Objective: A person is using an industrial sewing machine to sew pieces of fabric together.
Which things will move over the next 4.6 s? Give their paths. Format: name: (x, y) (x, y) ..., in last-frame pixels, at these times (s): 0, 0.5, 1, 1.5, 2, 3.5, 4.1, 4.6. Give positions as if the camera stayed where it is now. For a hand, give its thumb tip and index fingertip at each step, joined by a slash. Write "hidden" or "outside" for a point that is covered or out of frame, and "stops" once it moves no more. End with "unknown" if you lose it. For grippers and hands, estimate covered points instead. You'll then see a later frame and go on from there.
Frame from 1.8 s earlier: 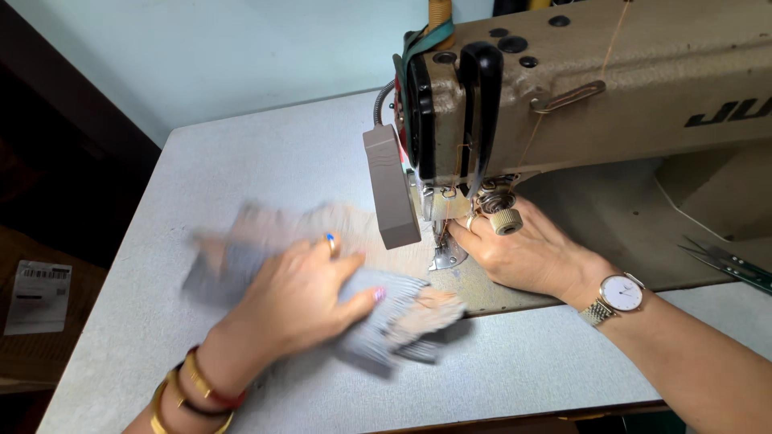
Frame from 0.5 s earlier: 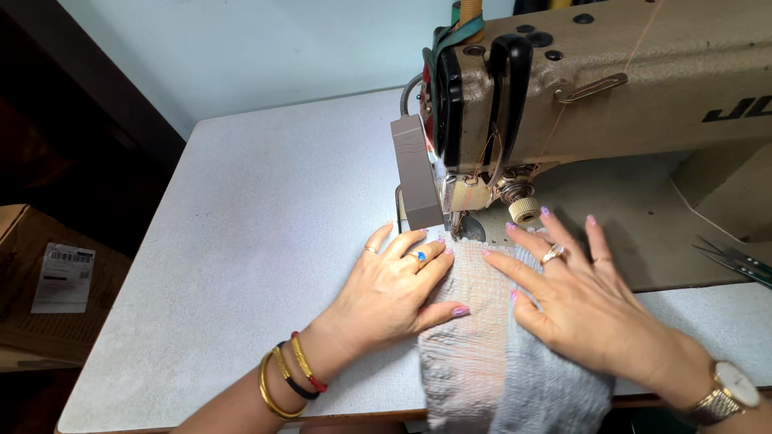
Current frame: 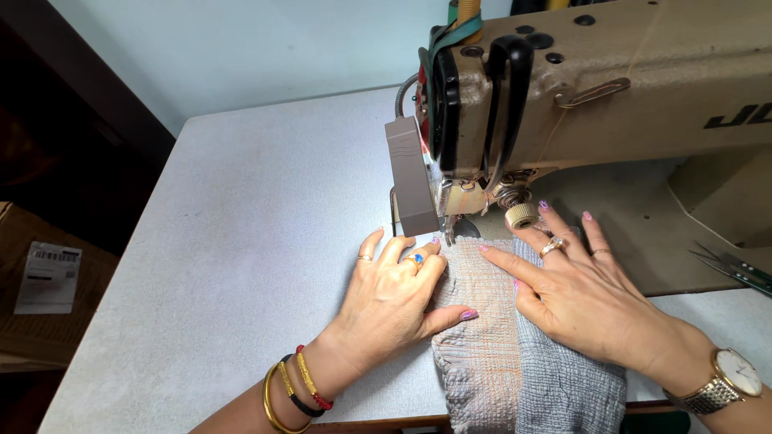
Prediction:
blue-gray and peach crinkled fabric: (519, 347) (515, 316) (507, 303) (507, 302) (502, 271) (483, 237) (475, 227) (471, 222)
left hand: (475, 319)/(436, 270) (466, 282)/(433, 243) (455, 255)/(451, 216) (477, 326)/(436, 267) (469, 294)/(434, 236) (448, 269)/(428, 271) (438, 247)/(439, 245) (439, 270)/(433, 269)
right hand: (524, 287)/(484, 250) (513, 257)/(476, 223) (506, 242)/(476, 224) (499, 301)/(486, 250) (489, 268)/(476, 224) (484, 264)/(468, 220) (463, 235)/(470, 217) (469, 224)/(479, 214)

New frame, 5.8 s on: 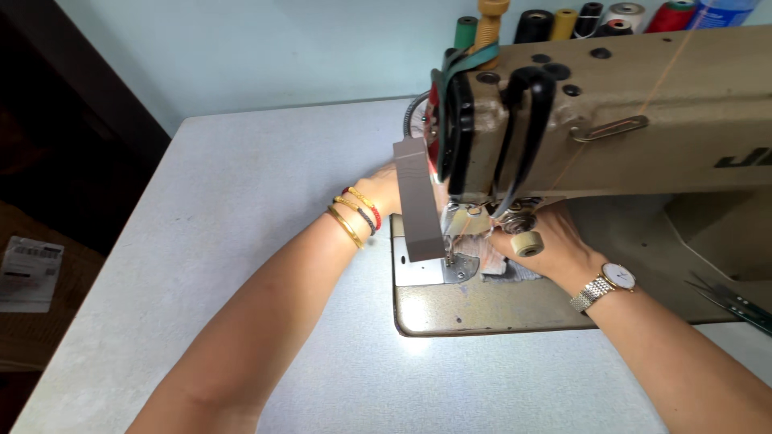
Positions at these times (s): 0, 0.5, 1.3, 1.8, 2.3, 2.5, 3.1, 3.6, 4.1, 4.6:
blue-gray and peach crinkled fabric: (473, 223) (341, 226) (387, 355) (406, 358) (420, 344) (422, 338) (422, 325) (422, 314) (416, 298) (412, 283)
left hand: (447, 186)/(442, 181) (377, 244)/(330, 242) (457, 357)/(451, 298) (478, 350)/(455, 292) (481, 324)/(441, 280) (480, 312)/(440, 269) (478, 270)/(437, 226) (482, 390)/(472, 326) (469, 374)/(465, 314) (459, 352)/(457, 299)
right hand: (480, 208)/(500, 217) (499, 235)/(531, 247) (491, 275)/(461, 268) (498, 270)/(462, 258) (497, 256)/(461, 241) (500, 251)/(461, 231) (499, 261)/(474, 270) (508, 271)/(474, 272) (505, 266)/(468, 260) (495, 269)/(480, 276)

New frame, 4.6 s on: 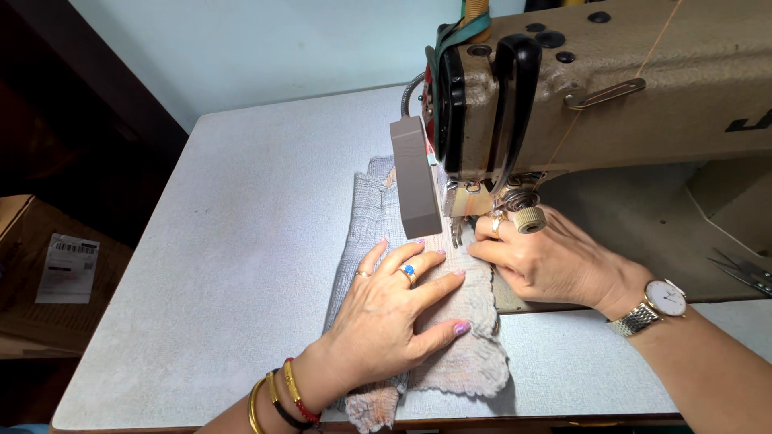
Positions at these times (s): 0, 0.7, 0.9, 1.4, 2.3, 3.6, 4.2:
blue-gray and peach crinkled fabric: (416, 265) (414, 247) (410, 237) (408, 221) (402, 196) (395, 173) (375, 317)
left hand: (462, 330)/(461, 280) (457, 291)/(446, 255) (455, 274)/(446, 240) (461, 289)/(447, 225) (450, 266)/(437, 211) (435, 222)/(425, 173) (397, 300)/(363, 307)
right hand: (500, 250)/(485, 257) (509, 231)/(463, 217) (503, 234)/(473, 234) (494, 249)/(496, 269) (492, 256)/(475, 276) (501, 239)/(472, 234) (445, 275)/(480, 237)

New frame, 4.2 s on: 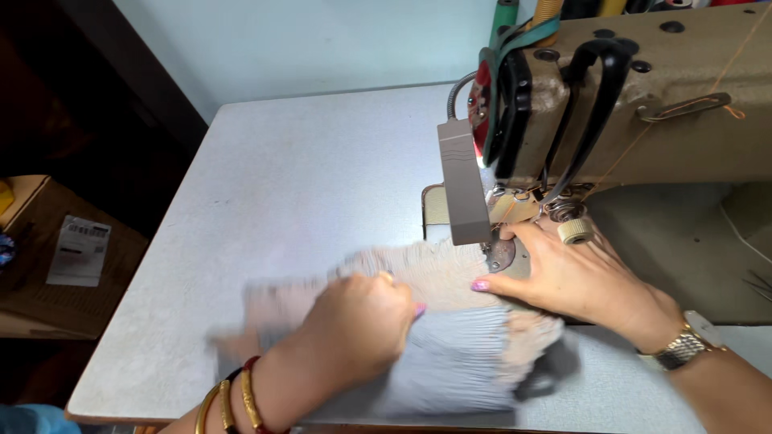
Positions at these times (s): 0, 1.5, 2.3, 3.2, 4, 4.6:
blue-gray and peach crinkled fabric: (398, 319) (563, 337) (551, 314) (547, 292) (538, 268) (529, 249)
left hand: (422, 304)/(386, 308) (503, 328)/(481, 301) (486, 273)/(474, 244) (510, 312)/(467, 282) (506, 295)/(470, 299) (492, 287)/(472, 274)
right hand: (474, 281)/(508, 244) (536, 310)/(536, 260) (525, 261)/(525, 222) (530, 287)/(523, 239) (530, 291)/(524, 234) (530, 267)/(522, 221)

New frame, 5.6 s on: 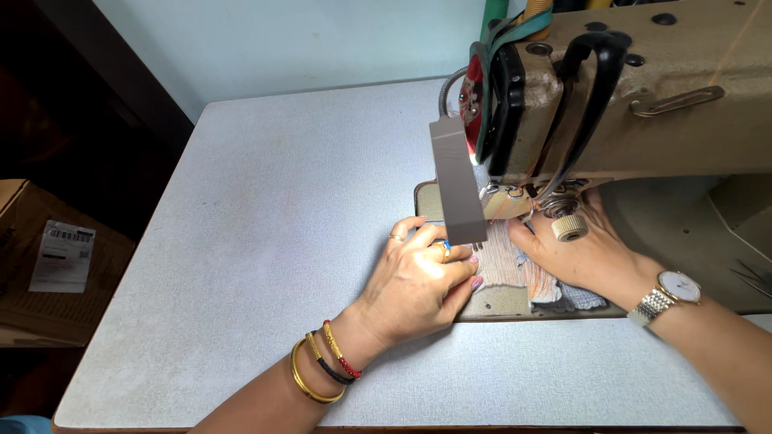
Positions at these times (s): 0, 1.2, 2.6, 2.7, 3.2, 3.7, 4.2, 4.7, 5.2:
blue-gray and peach crinkled fabric: (513, 229) (510, 210) (419, 331) (418, 332) (435, 324) (450, 315) (446, 307) (443, 289) (429, 270)
left hand: (479, 279)/(467, 275) (476, 156)/(464, 149) (492, 359)/(483, 292) (500, 361)/(483, 289) (511, 344)/(492, 276) (530, 337)/(491, 255) (520, 365)/(503, 294) (505, 332)/(494, 274) (480, 306)/(482, 257)
right hand: (519, 229)/(531, 226) (538, 185)/(549, 196) (529, 266)/(488, 252) (532, 266)/(489, 252) (534, 256)/(493, 241) (545, 253)/(499, 242) (529, 265)/(492, 259) (525, 254)/(505, 252) (538, 249)/(496, 244)

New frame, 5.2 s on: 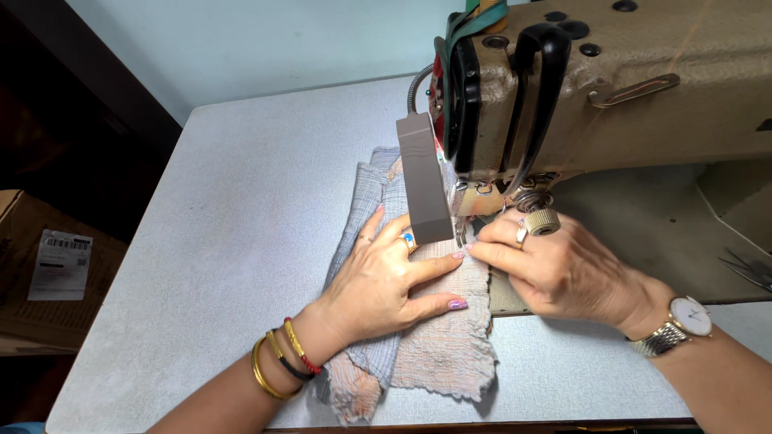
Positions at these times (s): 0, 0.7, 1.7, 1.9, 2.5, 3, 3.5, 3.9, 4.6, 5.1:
blue-gray and peach crinkled fabric: (408, 271) (405, 243) (398, 216) (399, 213) (398, 200) (396, 183) (396, 176) (392, 171) (349, 264) (403, 367)
left hand: (459, 307)/(461, 256) (457, 293)/(452, 258) (439, 309)/(462, 309) (433, 300)/(460, 305) (434, 277)/(463, 284) (438, 260)/(457, 264) (437, 252)/(464, 253) (420, 226)/(409, 239) (401, 280)/(369, 265) (414, 293)/(430, 265)
right hand: (516, 247)/(474, 243) (502, 246)/(472, 237) (499, 253)/(466, 253) (495, 250)/(469, 249) (505, 240)/(467, 229) (503, 244)/(475, 244) (509, 245)/(465, 240) (513, 238)/(469, 228) (451, 303)/(428, 279) (495, 356)/(465, 329)

